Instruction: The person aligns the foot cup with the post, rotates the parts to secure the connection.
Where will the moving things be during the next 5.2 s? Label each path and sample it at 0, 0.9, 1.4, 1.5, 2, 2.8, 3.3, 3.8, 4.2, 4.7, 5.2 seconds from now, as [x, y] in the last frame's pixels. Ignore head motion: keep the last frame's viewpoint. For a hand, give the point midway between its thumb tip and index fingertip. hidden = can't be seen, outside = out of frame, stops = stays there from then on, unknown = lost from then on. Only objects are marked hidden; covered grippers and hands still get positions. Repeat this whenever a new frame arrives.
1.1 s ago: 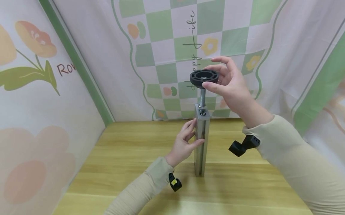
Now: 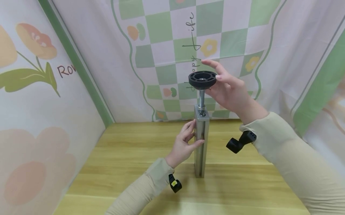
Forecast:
right hand: [214, 68] [214, 72] [214, 73] [214, 73] [211, 75] [209, 74] [210, 76] [212, 77] [212, 78] [210, 79] [211, 70]

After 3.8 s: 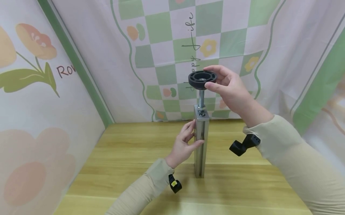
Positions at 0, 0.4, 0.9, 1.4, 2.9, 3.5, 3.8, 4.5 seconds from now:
right hand: [211, 77] [211, 78] [209, 79] [211, 70] [211, 78] [209, 81] [208, 81] [214, 69]

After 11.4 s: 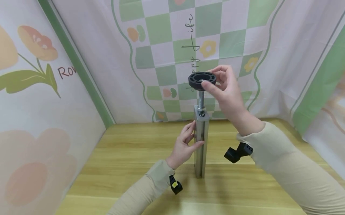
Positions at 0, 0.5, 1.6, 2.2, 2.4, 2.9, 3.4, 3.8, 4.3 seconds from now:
right hand: [214, 76] [213, 67] [211, 74] [212, 77] [212, 78] [210, 80] [209, 82] [215, 75] [210, 70]

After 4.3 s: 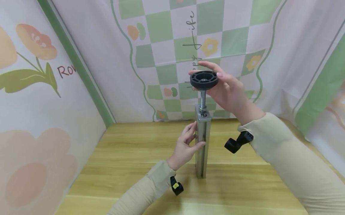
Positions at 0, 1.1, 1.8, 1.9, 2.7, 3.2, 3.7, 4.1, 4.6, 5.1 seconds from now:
right hand: [212, 69] [213, 76] [213, 79] [213, 79] [210, 82] [210, 79] [213, 69] [210, 72] [212, 75] [212, 76]

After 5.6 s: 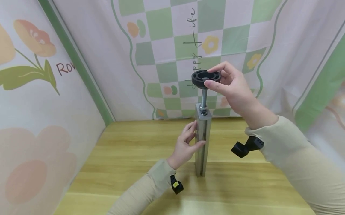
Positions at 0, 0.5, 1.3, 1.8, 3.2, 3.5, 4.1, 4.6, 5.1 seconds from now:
right hand: [214, 78] [211, 79] [211, 78] [216, 70] [219, 76] [218, 78] [215, 80] [211, 82] [216, 66]

